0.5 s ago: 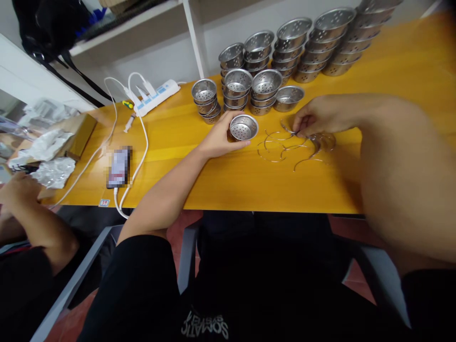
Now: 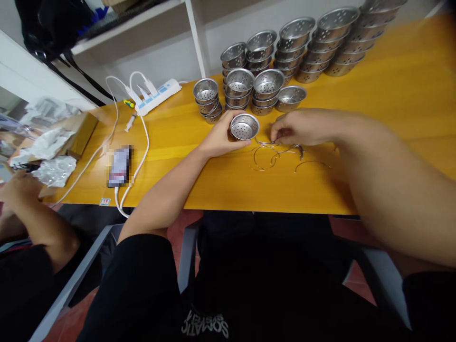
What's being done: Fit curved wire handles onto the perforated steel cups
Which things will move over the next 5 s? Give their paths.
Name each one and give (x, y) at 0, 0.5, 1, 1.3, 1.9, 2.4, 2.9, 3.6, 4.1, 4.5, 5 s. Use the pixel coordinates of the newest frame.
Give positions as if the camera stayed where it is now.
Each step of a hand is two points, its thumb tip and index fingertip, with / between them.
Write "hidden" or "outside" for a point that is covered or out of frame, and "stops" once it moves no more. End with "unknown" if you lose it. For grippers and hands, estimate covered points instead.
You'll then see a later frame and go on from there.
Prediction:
perforated steel cup: (244, 128) (242, 125) (238, 126) (235, 120) (236, 122) (238, 118) (238, 119) (237, 119) (239, 120) (237, 122) (239, 119)
curved wire handle: hidden (263, 142) (270, 132) (270, 130) (271, 126) stops
left hand: (249, 144)/(245, 114) (251, 141)/(242, 114) (249, 142)/(241, 114) (246, 137)/(237, 105) (249, 137)/(239, 108) (249, 126)/(240, 99) (246, 131)/(239, 103) (250, 131)/(240, 101) (249, 135)/(242, 104) (248, 140)/(240, 110) (246, 134)/(239, 104)
right hand: (270, 145)/(273, 144) (265, 137)/(263, 141) (259, 121)/(259, 123) (257, 121)/(259, 121) (256, 115)/(259, 114) (256, 111)/(263, 114) (254, 112)/(266, 114) (256, 110)/(263, 114) (253, 113)/(265, 115) stops

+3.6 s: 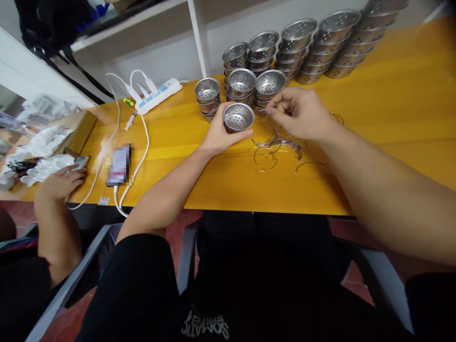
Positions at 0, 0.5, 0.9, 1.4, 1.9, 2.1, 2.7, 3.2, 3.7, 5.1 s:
perforated steel cup: (238, 119) (240, 120) (238, 122) (240, 119) (237, 119) (238, 116) (246, 122) (250, 124) (245, 123) (242, 121)
curved wire handle: (274, 127) (273, 128) (274, 128) (274, 127) (274, 128) (274, 128) (260, 120) (254, 119) (248, 125) (242, 122)
left hand: (250, 131)/(241, 101) (250, 135)/(243, 104) (249, 140)/(240, 111) (246, 135)/(240, 104) (247, 137)/(238, 106) (245, 134)/(236, 99) (259, 135)/(251, 106) (263, 140)/(251, 110) (254, 139)/(249, 113) (250, 133)/(243, 107)
right hand: (258, 110)/(265, 114) (255, 113)/(266, 116) (258, 115)/(264, 116) (256, 115)/(265, 116) (254, 117)/(265, 117) (254, 116)/(265, 117) (244, 113)/(258, 116) (245, 111)/(254, 113) (250, 129)/(258, 121) (249, 134)/(239, 131)

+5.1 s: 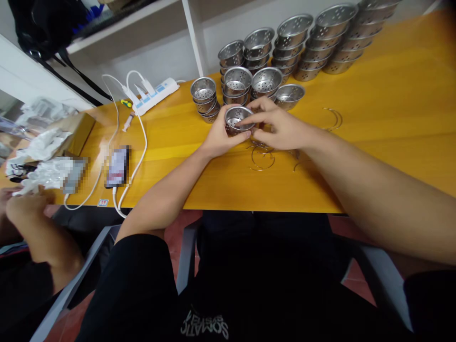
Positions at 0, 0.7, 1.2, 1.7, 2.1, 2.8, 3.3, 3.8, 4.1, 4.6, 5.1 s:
perforated steel cup: (239, 121) (240, 120) (241, 115) (313, 64) (291, 87) stops
perforated steel cup: (231, 52) (231, 52) (231, 52) (231, 52) (231, 52) (231, 52) (231, 52) (231, 52) (230, 57) (228, 12) (241, 120)
left hand: (247, 133)/(239, 106) (248, 131)/(240, 98) (247, 131)/(238, 97) (244, 132)/(244, 110) (246, 134)/(245, 116) (246, 136)/(246, 118) (245, 137)/(246, 119) (249, 139)/(247, 124) (249, 140)/(249, 125) (248, 139)/(246, 118) (251, 136)/(245, 105)
right hand: (246, 134)/(237, 130) (242, 137)/(237, 129) (245, 131)/(249, 119) (303, 83)/(308, 78) (288, 101)/(296, 97) (285, 107)/(297, 77) (314, 75)/(317, 58) (248, 60)/(241, 42) (233, 68)/(233, 54) (239, 32)/(238, 15) (250, 133)/(249, 133)

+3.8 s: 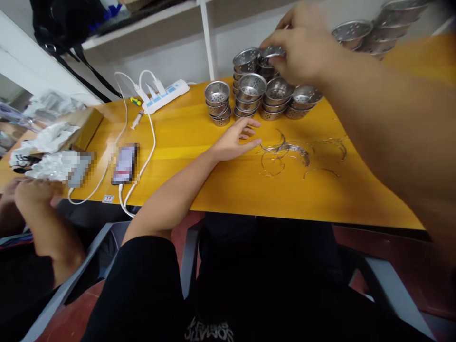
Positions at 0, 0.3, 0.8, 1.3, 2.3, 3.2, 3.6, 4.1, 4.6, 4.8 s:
perforated steel cup: (246, 60) (245, 62) (252, 18) (255, 124) (251, 123) (249, 127) (247, 127) (246, 122) (249, 125) (250, 124)
curved wire handle: hidden hidden hidden hidden (272, 149) (289, 131) (282, 128) (286, 120) (287, 112) (282, 110)
left hand: (259, 143)/(258, 128) (260, 144)/(259, 129) (258, 143)/(257, 123) (262, 140)/(256, 110) (261, 136)/(251, 108) (261, 141)/(255, 113) (262, 142)/(251, 115) (252, 139)/(245, 109) (259, 141)/(252, 114) (261, 137)/(250, 110)
right hand: (263, 65)/(257, 47) (246, 73)/(248, 58) (258, 38)/(258, 21) (263, 137)/(261, 137) (277, 149)/(277, 150) (280, 133)/(290, 126) (277, 130)/(278, 126) (287, 114)/(279, 117) (277, 108)/(279, 104) (269, 115)/(272, 111)

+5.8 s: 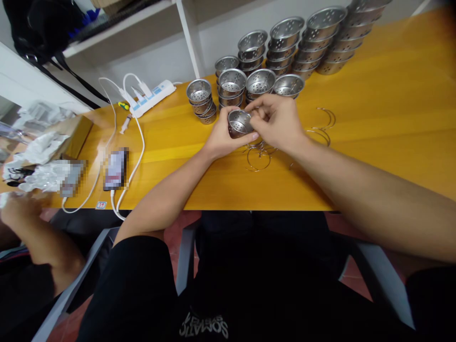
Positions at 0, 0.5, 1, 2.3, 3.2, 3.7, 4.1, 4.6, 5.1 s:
perforated steel cup: (240, 123) (238, 124) (239, 124) (236, 121) (318, 45) (294, 75) stops
curved wire handle: (244, 116) (240, 127) (240, 128) (236, 123) hidden hidden hidden hidden hidden
left hand: (257, 135)/(242, 106) (250, 137)/(242, 114) (248, 137)/(242, 112) (245, 134)/(236, 101) (242, 132)/(239, 106) (240, 132)/(240, 112) (240, 135)/(240, 116) (241, 135)/(241, 117) (241, 116)/(244, 104)
right hand: (236, 114)/(240, 115) (243, 129)/(248, 126) (236, 134)/(248, 128) (241, 139)/(233, 130) (297, 71)/(309, 63) (284, 92)/(297, 84) (280, 98)/(295, 73) (278, 107)/(298, 64) (276, 108)/(303, 54)

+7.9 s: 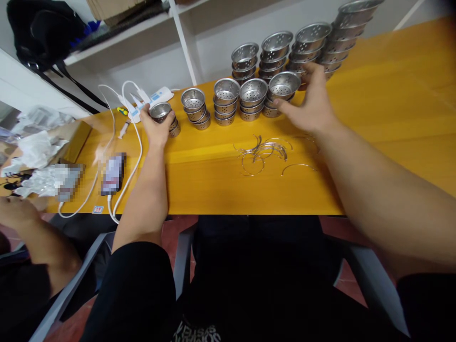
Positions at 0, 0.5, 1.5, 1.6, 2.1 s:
perforated steel cup: (160, 112) (159, 112) (227, 129) stops
curved wire handle: hidden hidden (262, 146) (260, 146) (276, 134)
left hand: (173, 113)/(150, 105) (181, 106)/(155, 104) (237, 144)/(230, 114) (236, 144)/(229, 116) (232, 141)/(225, 111)
right hand: (272, 105)/(293, 65) (271, 95)/(277, 66) (263, 147)/(266, 147) (263, 146)/(265, 147) (258, 130)/(261, 130)

